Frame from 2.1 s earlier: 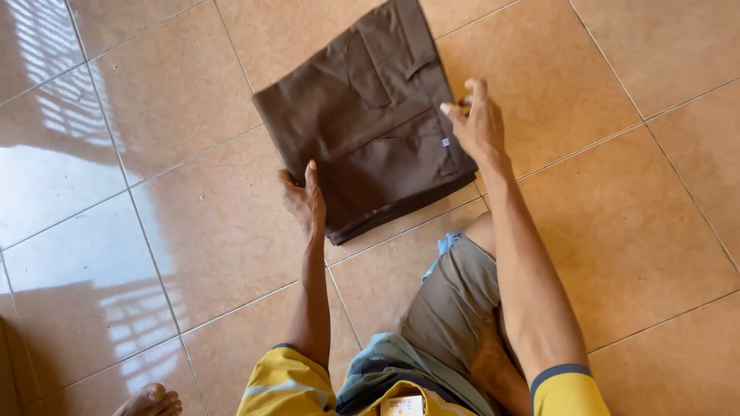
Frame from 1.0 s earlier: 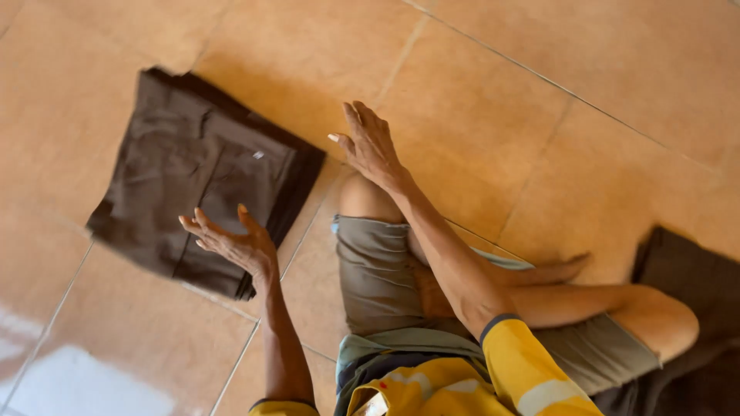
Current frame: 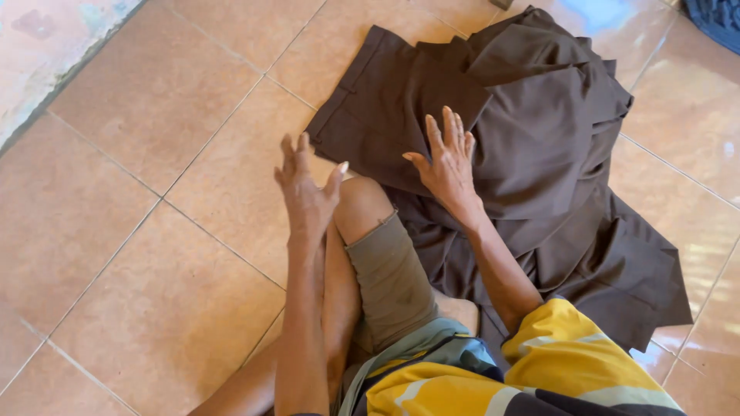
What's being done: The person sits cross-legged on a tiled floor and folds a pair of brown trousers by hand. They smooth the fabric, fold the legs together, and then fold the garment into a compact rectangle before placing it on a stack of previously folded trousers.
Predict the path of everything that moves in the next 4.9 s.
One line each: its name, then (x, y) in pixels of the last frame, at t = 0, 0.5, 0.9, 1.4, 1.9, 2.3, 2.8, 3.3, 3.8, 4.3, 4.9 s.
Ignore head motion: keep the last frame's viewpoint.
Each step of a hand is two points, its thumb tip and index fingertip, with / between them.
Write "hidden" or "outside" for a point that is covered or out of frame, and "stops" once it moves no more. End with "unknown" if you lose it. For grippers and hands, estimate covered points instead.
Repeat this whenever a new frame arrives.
brown trousers: (445, 121) (438, 119) (424, 128) (422, 135) (350, 110) (242, 202) (230, 248) (196, 277) (109, 318) (175, 302) (204, 305)
left hand: (346, 165)/(303, 133) (415, 165)/(392, 155) (417, 140)/(384, 160) (400, 166)/(400, 137) (313, 155)/(308, 135) (176, 304)/(162, 291) (220, 311)/(175, 312) (186, 311)/(178, 307) (147, 365)/(122, 375) (151, 307)/(122, 307) (226, 321)/(217, 304)
right hand: (405, 157)/(430, 119) (454, 172)/(461, 160) (424, 198)/(439, 193) (399, 199)/(424, 153) (309, 146)/(331, 128) (230, 310)/(216, 273) (261, 250)/(246, 194) (219, 294)/(207, 279) (188, 354)/(193, 347) (242, 303)/(236, 279) (256, 236)/(251, 246)

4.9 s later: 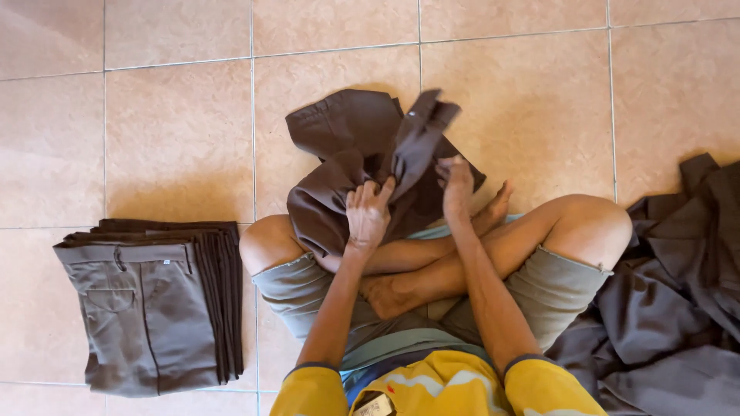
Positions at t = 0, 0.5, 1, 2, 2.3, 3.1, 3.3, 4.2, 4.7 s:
brown trousers: (376, 168) (377, 168) (369, 161) (359, 161) (370, 162) (346, 150) (359, 133) (404, 95) (435, 98)
left hand: (382, 198)/(392, 181) (372, 195)/(378, 180) (427, 180)/(422, 146) (407, 178)/(415, 170) (357, 141)/(347, 135) (256, 153)/(264, 161) (249, 164)/(259, 173) (347, 153)/(340, 141) (391, 145)/(383, 135)
right hand: (459, 160)/(442, 162) (462, 160)/(467, 159) (430, 173)/(428, 170) (426, 176)/(432, 174) (382, 209)/(396, 194) (378, 224)/(370, 205) (430, 170)/(425, 164) (413, 177)/(434, 153) (406, 169)/(413, 159)

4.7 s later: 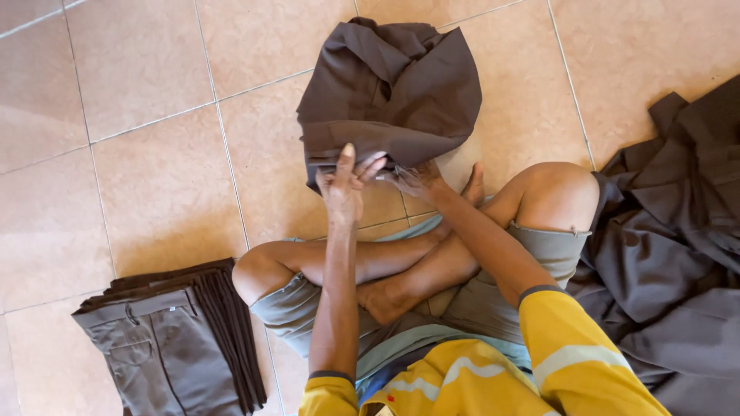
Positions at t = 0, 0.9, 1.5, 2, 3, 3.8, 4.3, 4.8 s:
brown trousers: (391, 98) (370, 114) (363, 120) (369, 133) (319, 136) (287, 118) (349, 136) (309, 137)
left hand: (355, 153)/(346, 145) (273, 199)/(265, 193) (260, 202)/(257, 197) (265, 194)/(244, 211) (204, 178)/(193, 159) (145, 147)/(139, 133) (257, 205)/(240, 197) (305, 196)/(294, 171)
right hand: (381, 171)/(388, 160) (428, 143)/(448, 126) (409, 139)/(406, 135) (383, 162)/(380, 163) (423, 123)/(417, 120) (516, 76)/(506, 52) (445, 182)/(440, 161) (431, 162)/(430, 150)

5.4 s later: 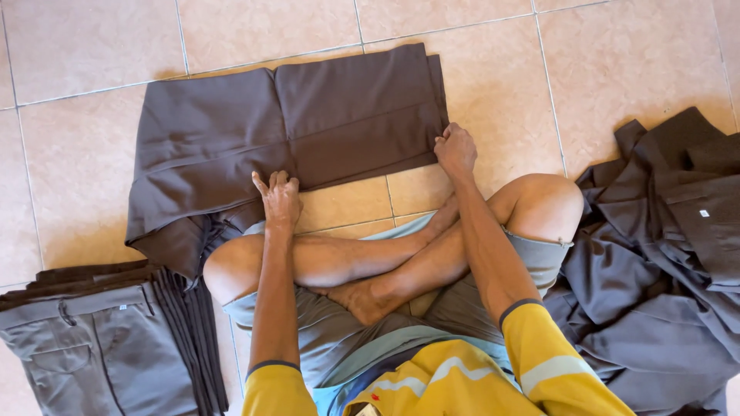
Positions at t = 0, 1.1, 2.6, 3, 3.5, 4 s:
brown trousers: (283, 133) (291, 138) (260, 148) (274, 146) (320, 140) (314, 141)
left hand: (291, 196)/(295, 189) (304, 189)/(308, 191) (325, 202)/(323, 184) (335, 201)/(336, 183) (399, 201)/(390, 178) (409, 206)/(396, 177)
right hand: (438, 139)/(446, 140) (455, 138)/(462, 137) (395, 113)/(393, 119) (419, 128)/(430, 123) (441, 136)/(468, 125) (458, 128)/(459, 122)

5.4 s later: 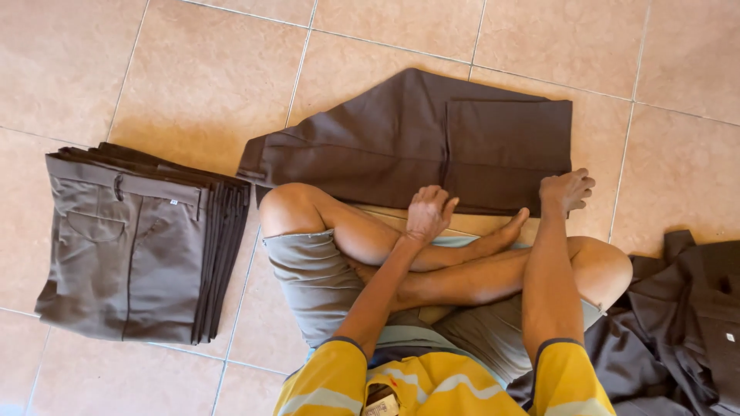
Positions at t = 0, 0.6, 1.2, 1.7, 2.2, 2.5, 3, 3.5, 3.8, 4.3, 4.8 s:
brown trousers: (422, 144) (423, 150) (422, 139) (423, 137) (437, 135) (441, 124) (422, 131) (401, 131) stops
left hand: (456, 202)/(446, 199) (383, 193)/(365, 186) (324, 146)/(297, 159) (287, 116)/(286, 131) (306, 74)/(293, 70) (334, 44)/(322, 28) (298, 140)/(252, 156) (360, 166)/(351, 132) (357, 151)/(357, 140) (416, 160)/(412, 157) (410, 163)/(408, 160)
right hand: (555, 179)/(578, 177) (460, 177)/(489, 158) (457, 167)/(493, 154) (455, 168)/(491, 154) (458, 166)/(494, 155) (459, 168)/(495, 157) (456, 171)/(491, 157) (444, 176)/(476, 155) (499, 157)/(508, 148) (528, 168)/(545, 178) (536, 153)/(549, 159)

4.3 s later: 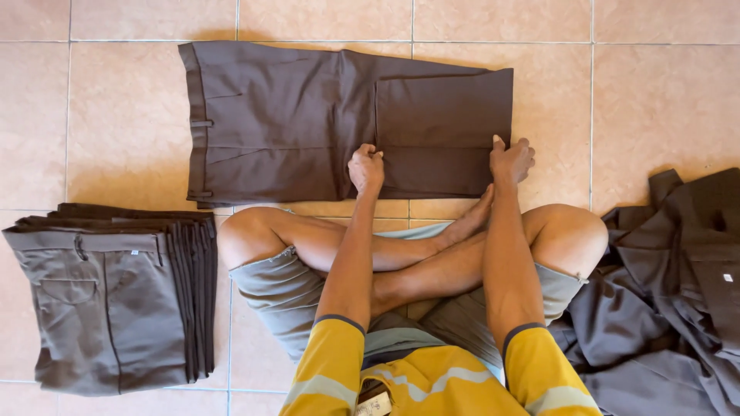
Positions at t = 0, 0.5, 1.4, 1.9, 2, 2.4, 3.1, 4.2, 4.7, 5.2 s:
brown trousers: (350, 125) (352, 127) (360, 130) (378, 136) (379, 136) (325, 122) (359, 120) (358, 122) (353, 121) (348, 122)
left hand: (380, 154)/(376, 152) (373, 161)/(369, 158) (383, 170)/(377, 168) (406, 185)/(402, 172) (407, 184)/(403, 173) (388, 211)/(388, 202) (324, 147)/(310, 147) (306, 137)/(291, 138) (279, 146)/(277, 149) (290, 142)/(272, 137)
right hand: (496, 139)/(516, 146) (499, 124)/(514, 127) (502, 147)/(516, 148) (532, 127)/(547, 145) (526, 122)/(542, 140) (345, 112)/(355, 111) (452, 145)/(450, 156) (434, 147)/(440, 154) (417, 151)/(434, 159) (411, 153)/(447, 135)

